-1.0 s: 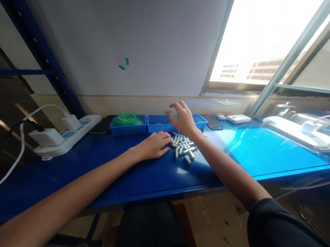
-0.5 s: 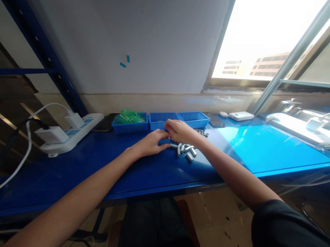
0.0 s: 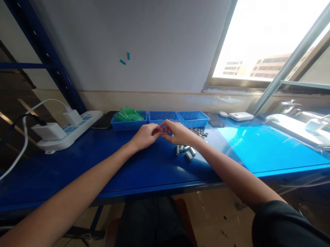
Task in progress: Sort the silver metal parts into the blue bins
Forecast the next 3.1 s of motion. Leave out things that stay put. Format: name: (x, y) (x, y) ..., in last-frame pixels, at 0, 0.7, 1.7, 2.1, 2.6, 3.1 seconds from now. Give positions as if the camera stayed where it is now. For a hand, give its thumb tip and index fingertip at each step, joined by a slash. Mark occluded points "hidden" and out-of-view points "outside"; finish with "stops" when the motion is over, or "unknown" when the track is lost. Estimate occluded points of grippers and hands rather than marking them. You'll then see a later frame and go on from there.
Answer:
silver metal cylinder: hidden hidden (168, 136) (172, 112) hidden hidden
left hand: (162, 133)/(163, 133) (172, 140)/(172, 137) (168, 138)/(167, 137) (170, 130)/(169, 125) (169, 136)/(166, 135) (178, 151)/(180, 144)
right hand: (163, 134)/(161, 129) (172, 123)/(171, 122) (169, 128)/(167, 126) (173, 113)/(169, 111) (173, 133)/(169, 130) (173, 112)/(173, 107)

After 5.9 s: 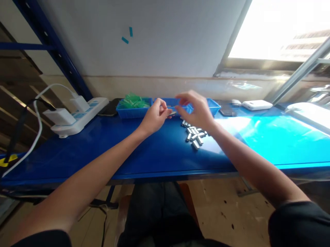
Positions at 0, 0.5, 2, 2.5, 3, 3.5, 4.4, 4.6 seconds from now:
pile of silver metal parts: (195, 134) (195, 134) (195, 134) (200, 131) (194, 136) (193, 134) (174, 137) (176, 135)
left hand: (172, 110)/(166, 109) (175, 119)/(173, 116) (192, 119)/(188, 116) (196, 126)/(192, 119) (194, 120)/(190, 115) (188, 127)/(186, 119) (176, 118)/(178, 118) (173, 114)/(175, 115)

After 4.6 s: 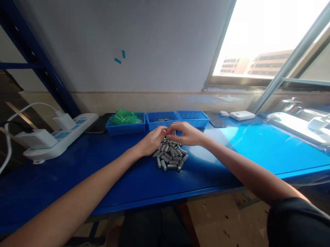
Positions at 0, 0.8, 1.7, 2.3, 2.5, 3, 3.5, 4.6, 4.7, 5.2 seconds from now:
silver metal cylinder: hidden hidden hidden hidden hidden (158, 130) (169, 121) hidden hidden hidden
silver metal cylinder: hidden hidden hidden hidden hidden hidden hidden (157, 146) (157, 146) (173, 105)
left hand: (167, 131)/(169, 131) (158, 143)/(154, 142) (151, 127)/(152, 122) (155, 142)/(155, 142) (155, 142)/(154, 142) (159, 128)/(158, 129) (156, 142)/(157, 139) (157, 147)/(155, 145) (157, 146)/(154, 145) (159, 152)/(158, 143)
right hand: (168, 140)/(167, 140) (163, 142)/(161, 136) (171, 124)/(174, 121) (169, 124)/(171, 122) (162, 131)/(162, 128) (160, 134)/(156, 129) (170, 122)/(171, 119) (160, 133)/(160, 128) (159, 136)/(158, 133) (173, 114)/(171, 111)

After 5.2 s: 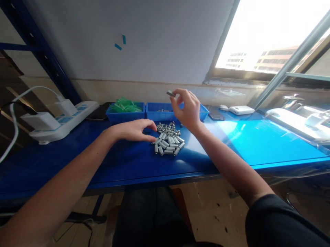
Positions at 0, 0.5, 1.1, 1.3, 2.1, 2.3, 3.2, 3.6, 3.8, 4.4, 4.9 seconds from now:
silver metal cylinder: (156, 141) (154, 126) hidden hidden hidden hidden hidden hidden hidden hidden hidden
silver metal cylinder: hidden hidden (156, 138) (154, 130) hidden hidden hidden hidden hidden hidden hidden
silver metal cylinder: hidden hidden hidden hidden hidden hidden hidden hidden hidden (157, 139) (162, 106)
left hand: (156, 139)/(155, 131) (155, 128)/(152, 126) (156, 139)/(155, 139) (156, 132)/(153, 131) (160, 130)/(156, 131) (158, 117)/(156, 120) (152, 137)/(153, 135) (158, 121)/(152, 115) (158, 116)/(152, 114) (156, 138)/(155, 137) (160, 118)/(158, 117)
right hand: (170, 102)/(168, 100) (154, 128)/(155, 125) (166, 113)/(168, 111) (155, 127)/(156, 123) (173, 109)/(174, 107) (160, 120)/(160, 117) (166, 115)/(167, 115) (158, 124)/(155, 120) (162, 115)/(161, 114) (165, 115)/(165, 112) (164, 109)/(164, 110)

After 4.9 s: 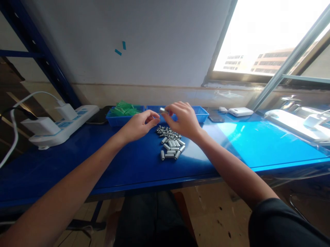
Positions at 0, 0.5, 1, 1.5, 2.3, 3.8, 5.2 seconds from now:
silver metal cylinder: hidden (157, 139) (167, 106) hidden hidden hidden hidden
left hand: (161, 121)/(159, 120) (157, 133)/(154, 136) (162, 127)/(161, 125) (159, 133)/(156, 133) (161, 137)/(157, 134) (168, 133)/(166, 125) (168, 146)/(168, 144)
right hand: (165, 113)/(165, 113) (161, 130)/(161, 125) (168, 111)/(166, 110) (160, 126)/(161, 124) (161, 129)/(158, 125) (175, 101)/(171, 95) (168, 117)/(168, 115)

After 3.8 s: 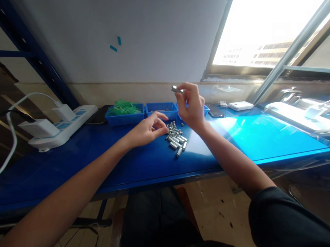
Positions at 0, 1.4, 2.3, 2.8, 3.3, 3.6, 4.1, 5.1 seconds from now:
silver metal cylinder: hidden hidden (173, 143) (163, 121) hidden hidden hidden hidden
silver metal cylinder: hidden hidden hidden hidden (177, 146) (165, 124) (176, 99) hidden
left hand: (169, 130)/(166, 122) (169, 143)/(168, 141) (172, 142)/(172, 141) (162, 121)/(160, 118) (175, 149)/(178, 146) (165, 128)/(163, 126) (169, 126)/(166, 120) (159, 113)/(159, 112)
right hand: (174, 97)/(170, 91) (168, 114)/(168, 112) (170, 118)/(171, 117) (164, 123)/(165, 122) (172, 111)/(172, 111) (166, 125)/(167, 124) (174, 102)/(172, 102) (185, 113)/(185, 106)

